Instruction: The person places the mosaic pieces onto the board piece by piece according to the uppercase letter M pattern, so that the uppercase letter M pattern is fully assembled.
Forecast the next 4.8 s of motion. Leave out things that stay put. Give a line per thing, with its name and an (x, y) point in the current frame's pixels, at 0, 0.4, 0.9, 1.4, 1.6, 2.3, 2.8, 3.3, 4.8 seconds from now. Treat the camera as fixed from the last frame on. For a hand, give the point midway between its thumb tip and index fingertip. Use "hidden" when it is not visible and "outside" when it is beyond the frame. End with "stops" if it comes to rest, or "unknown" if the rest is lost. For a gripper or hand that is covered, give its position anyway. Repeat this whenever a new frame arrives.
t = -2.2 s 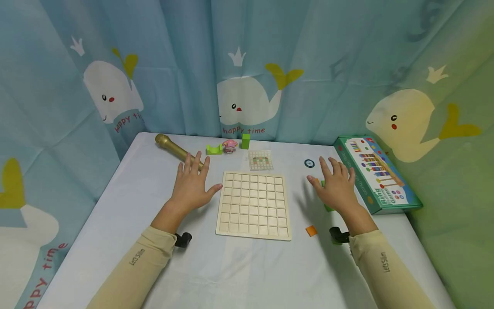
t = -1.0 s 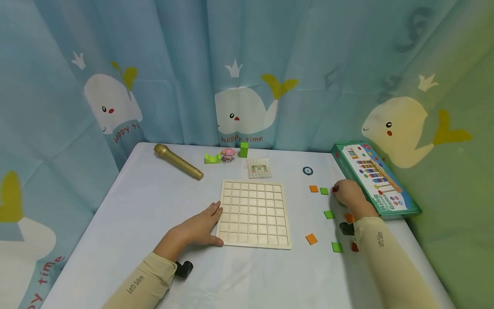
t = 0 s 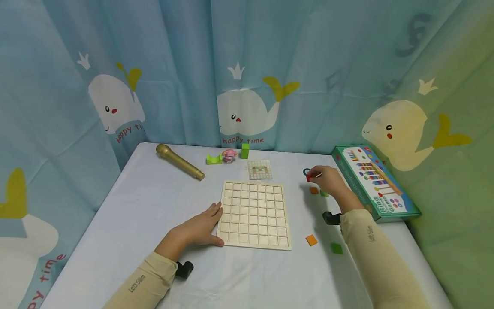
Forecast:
red quarter-circle mosaic piece: (309, 179) (291, 177) (273, 179) (258, 186) (253, 189) (239, 197) (235, 202) stops
right hand: (318, 178) (301, 177) (282, 179) (268, 184) (263, 186) (249, 192) (244, 198) (244, 199) (335, 192)

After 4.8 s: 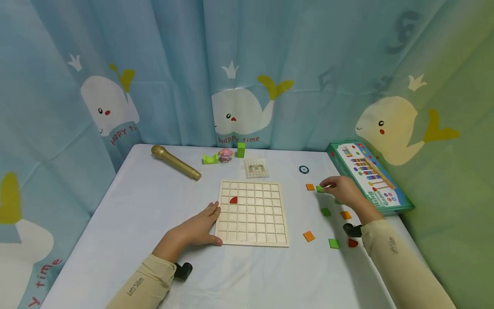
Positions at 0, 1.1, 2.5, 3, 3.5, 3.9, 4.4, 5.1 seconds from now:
green square mosaic piece: (338, 202) (340, 201) (317, 188) (294, 187) (280, 188) (269, 188) (255, 192) (243, 199)
right hand: (331, 188) (348, 201) (326, 188) (305, 186) (291, 186) (280, 187) (266, 191) (252, 197)

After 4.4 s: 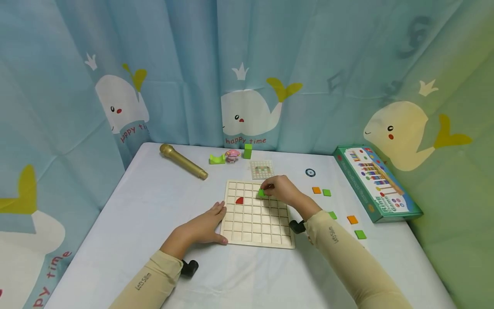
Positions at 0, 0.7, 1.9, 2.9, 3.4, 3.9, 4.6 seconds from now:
green square mosaic piece: (261, 193) (249, 199) stops
right hand: (272, 192) (258, 198) (282, 195) (330, 201) (346, 207) (358, 217) (361, 219)

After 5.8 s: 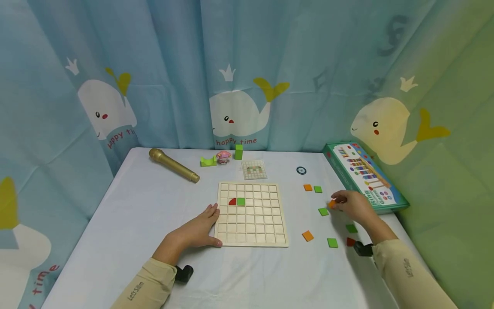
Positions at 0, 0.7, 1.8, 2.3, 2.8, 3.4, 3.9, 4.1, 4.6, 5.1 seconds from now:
orange square mosaic piece: (333, 203) (313, 196) (289, 192) (280, 192) (272, 192) (262, 195) (254, 198) (251, 199) stops
right hand: (341, 203) (322, 195) (299, 191) (290, 190) (282, 191) (271, 193) (264, 195) (261, 197) (259, 201) (259, 202)

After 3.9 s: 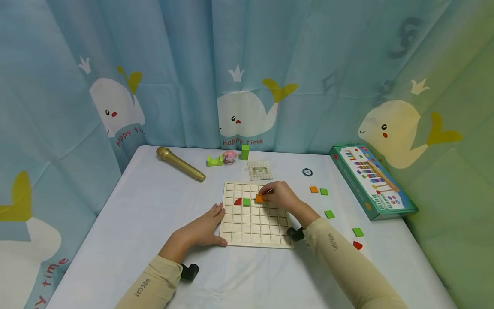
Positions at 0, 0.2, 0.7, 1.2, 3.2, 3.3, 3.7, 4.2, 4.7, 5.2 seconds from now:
right hand: (270, 196) (267, 198) (265, 201) (265, 202) (347, 219) (351, 221) (363, 227) (367, 235) (366, 233) (364, 230)

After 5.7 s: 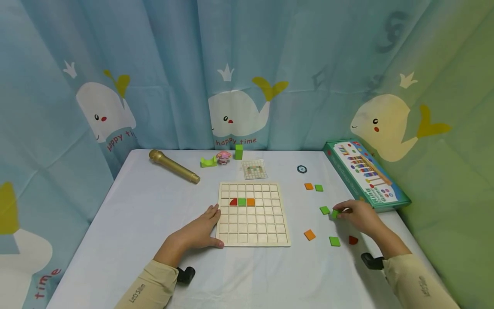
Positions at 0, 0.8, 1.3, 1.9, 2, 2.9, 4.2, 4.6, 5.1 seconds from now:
green square mosaic piece: (335, 214) (309, 202) (292, 197) (281, 195) (280, 195) (265, 198) (259, 202) stops
right hand: (345, 214) (319, 200) (303, 196) (291, 193) (289, 193) (274, 196) (273, 200) (290, 201) (314, 208)

